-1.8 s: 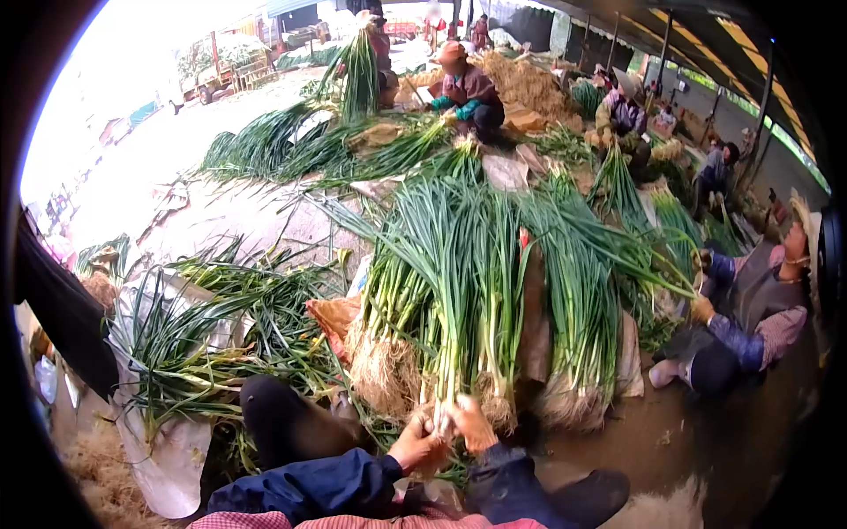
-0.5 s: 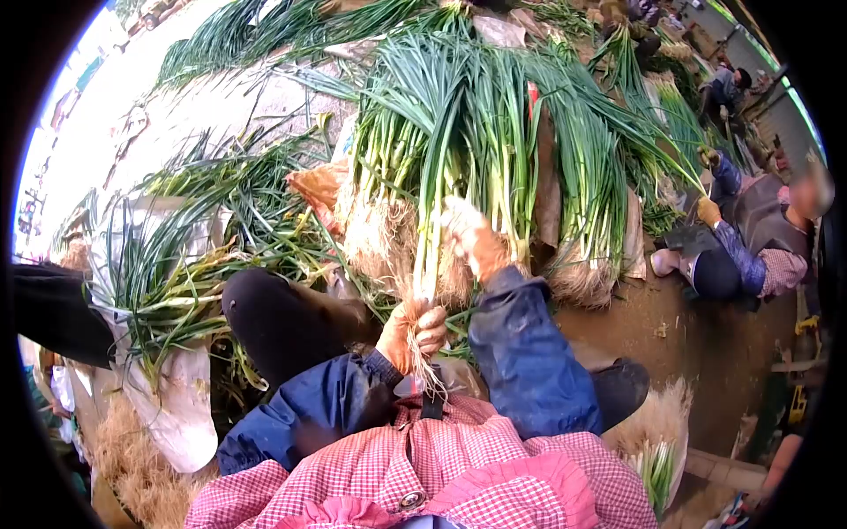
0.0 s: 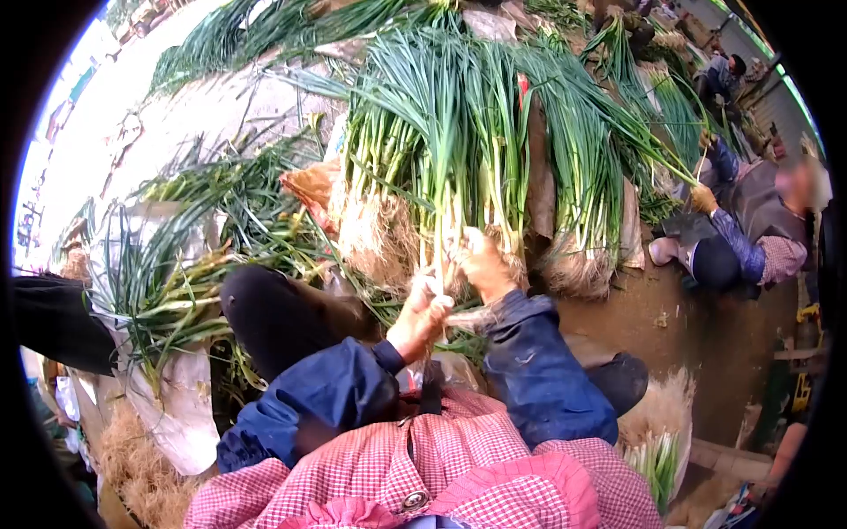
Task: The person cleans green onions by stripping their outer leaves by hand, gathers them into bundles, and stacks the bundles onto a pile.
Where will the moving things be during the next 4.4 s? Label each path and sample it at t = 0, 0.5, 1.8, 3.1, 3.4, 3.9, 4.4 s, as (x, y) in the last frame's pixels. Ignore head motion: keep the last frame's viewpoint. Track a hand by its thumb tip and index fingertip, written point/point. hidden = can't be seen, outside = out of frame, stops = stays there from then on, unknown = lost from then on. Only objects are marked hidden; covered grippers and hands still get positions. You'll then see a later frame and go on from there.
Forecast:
bunch of green onions: (443, 172) (448, 170) (428, 156) (435, 152) (441, 153) (436, 163) (432, 145)
left hand: (445, 302)/(445, 284) (439, 305)/(429, 287) (425, 291)/(428, 276) (428, 275)/(443, 285) (450, 298)/(459, 293) (431, 294)/(447, 292) (446, 283)/(451, 277)
right hand: (452, 254)/(457, 243) (468, 283)/(468, 281) (435, 235)/(429, 240) (537, 296)/(533, 285) (448, 281)/(446, 278) (475, 247)/(473, 243) (496, 215)/(508, 206)

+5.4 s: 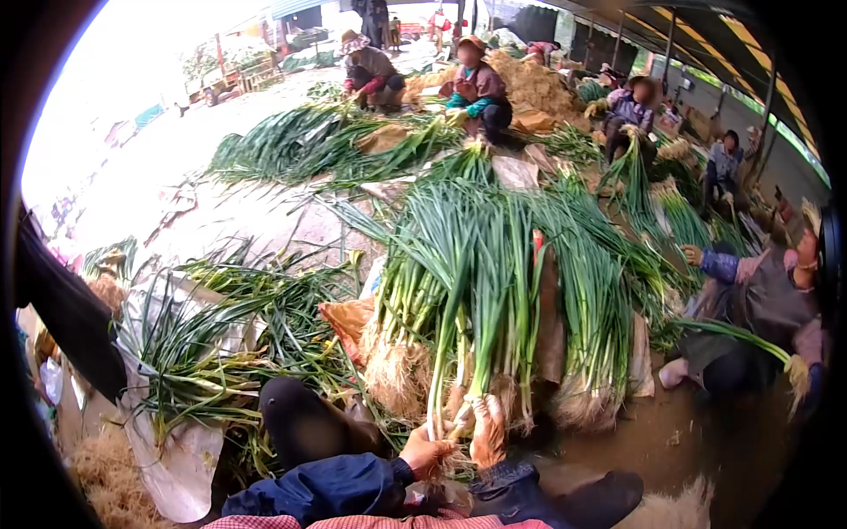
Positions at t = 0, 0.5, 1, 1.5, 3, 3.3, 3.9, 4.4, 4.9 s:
bunch of green onions: (461, 311) (470, 336) (476, 347) (459, 337) (456, 311) (441, 309) (448, 321) (456, 311) (451, 312)
left hand: (456, 442)/(455, 427) (456, 426)/(468, 421) (463, 448)/(468, 430) (441, 438)/(452, 429) (467, 440)/(464, 425) (454, 439)/(454, 425) (449, 436)/(455, 428) (442, 416)/(448, 405) (433, 425)/(440, 427)
right hand: (482, 393)/(473, 396) (527, 420)/(526, 399) (467, 433)/(465, 428) (487, 396)/(492, 390) (473, 409)/(475, 406) (473, 418)/(480, 417) (466, 421)/(466, 425) (487, 456)/(491, 454) (442, 409)/(436, 408)

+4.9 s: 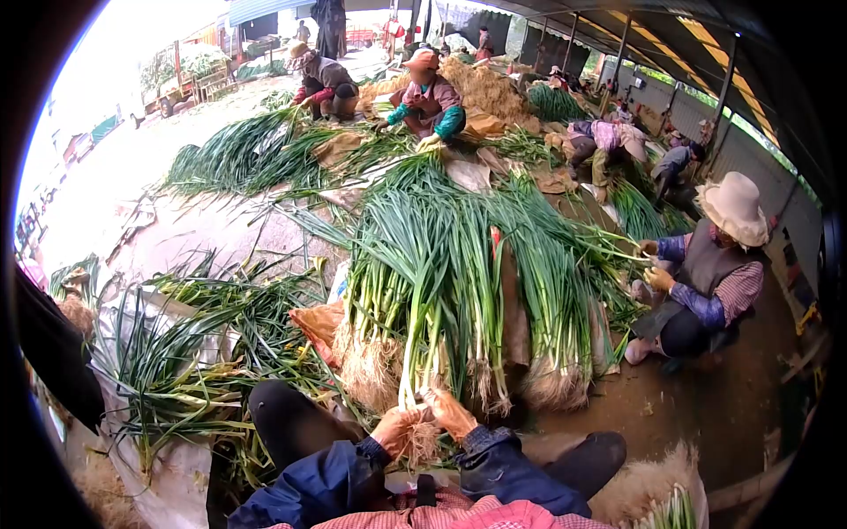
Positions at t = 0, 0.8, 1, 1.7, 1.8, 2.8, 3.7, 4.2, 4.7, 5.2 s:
bunch of green onions: (426, 302) (421, 294) (429, 297) (405, 289) (394, 302) (383, 322) (419, 320) (415, 323) (428, 318) (412, 298)
left hand: (422, 407)/(429, 409) (429, 390)/(433, 399) (439, 388)/(441, 402) (444, 401)/(449, 398) (438, 402)/(441, 396) (403, 406)/(410, 402) (440, 407)/(443, 401) (426, 402)/(437, 403) (436, 390)/(450, 390) (425, 385)/(422, 376)
right hand: (427, 393)/(421, 394) (476, 416)/(493, 394) (491, 367)/(507, 355) (436, 356)/(432, 359) (426, 371)/(422, 370) (426, 362)/(420, 370) (483, 363)/(487, 362) (460, 364)/(456, 366) (522, 370)/(513, 365) (483, 333)/(486, 335)

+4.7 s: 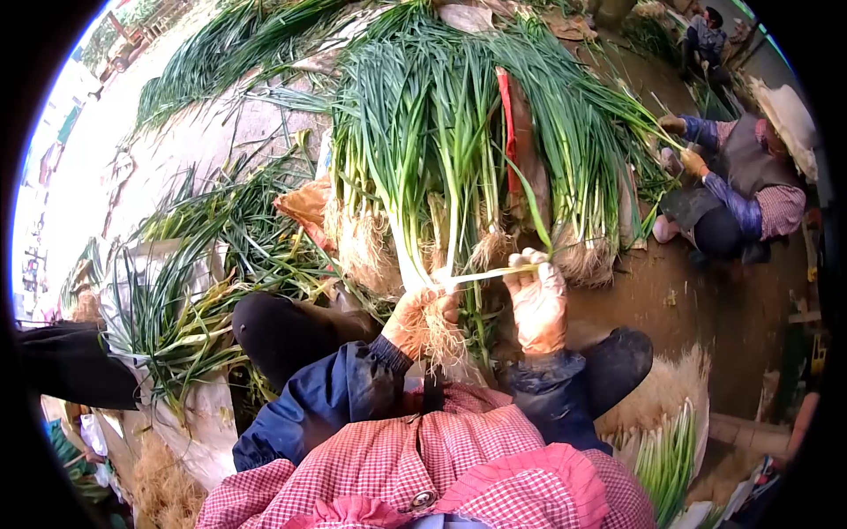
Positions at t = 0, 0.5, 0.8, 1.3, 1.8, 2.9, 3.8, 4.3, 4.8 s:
bunch of green onions: (413, 192) (387, 168) (419, 196) (426, 210) (419, 202) (396, 203) (356, 225) (318, 219) (328, 212)
handful of loose onion leaves: hidden hidden hidden hidden (467, 323) hidden (487, 269) (424, 275) (142, 199)
left hand: (431, 290)/(450, 285) (414, 287)/(412, 272) (447, 304)/(447, 291) (455, 318)/(457, 308) (431, 321)/(442, 305) (430, 326)/(447, 319) (385, 305)/(388, 296) (345, 301)/(353, 284) (405, 302)/(405, 301)
right hand: (544, 264)/(532, 256) (494, 196)/(497, 198) (450, 238)/(449, 244) (516, 238)/(502, 231) (461, 240)/(462, 241) (452, 278)/(449, 280) (472, 281)/(477, 284) (423, 317)/(423, 310) (160, 188)/(163, 162)

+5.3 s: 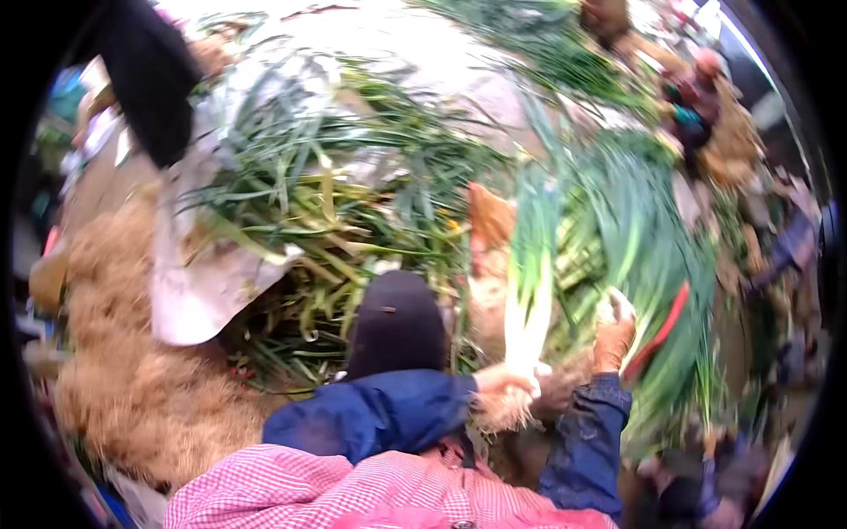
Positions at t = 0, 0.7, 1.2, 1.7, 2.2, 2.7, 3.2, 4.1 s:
bunch of green onions: (532, 271) (607, 338) (579, 337) (585, 336) (584, 331) (592, 332) (584, 329) (559, 333)
left hand: (532, 381)/(545, 372) (582, 418)/(588, 410) (557, 423)/(562, 418) (566, 413)/(573, 403) (570, 415)/(573, 408) (558, 408)/(570, 401) (558, 408)/(561, 403) (543, 400)/(554, 395)
right hand: (598, 308)/(603, 298) (625, 359)/(626, 363) (588, 376)/(588, 368) (636, 416)/(634, 409) (586, 387)/(579, 388) (624, 343)/(628, 346) (604, 355)/(595, 355) (606, 426)/(594, 422)

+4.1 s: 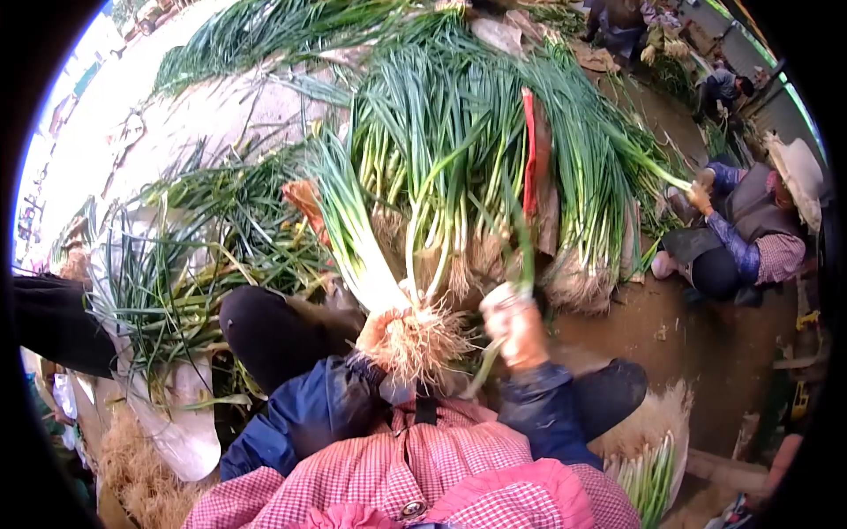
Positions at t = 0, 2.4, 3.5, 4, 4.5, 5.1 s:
bunch of green onions: (360, 245) (381, 235) (372, 243) (343, 240) (378, 242) (364, 229)
left hand: (400, 310)/(419, 296) (450, 317)/(454, 318) (428, 317)/(438, 318) (362, 311)/(391, 284) (420, 318)/(433, 318) (433, 317)/(434, 316)
right hand: (497, 283)/(483, 289) (479, 251)/(482, 260) (437, 296)/(440, 291) (491, 312)/(501, 306) (437, 278)/(437, 282) (434, 236)/(448, 232)

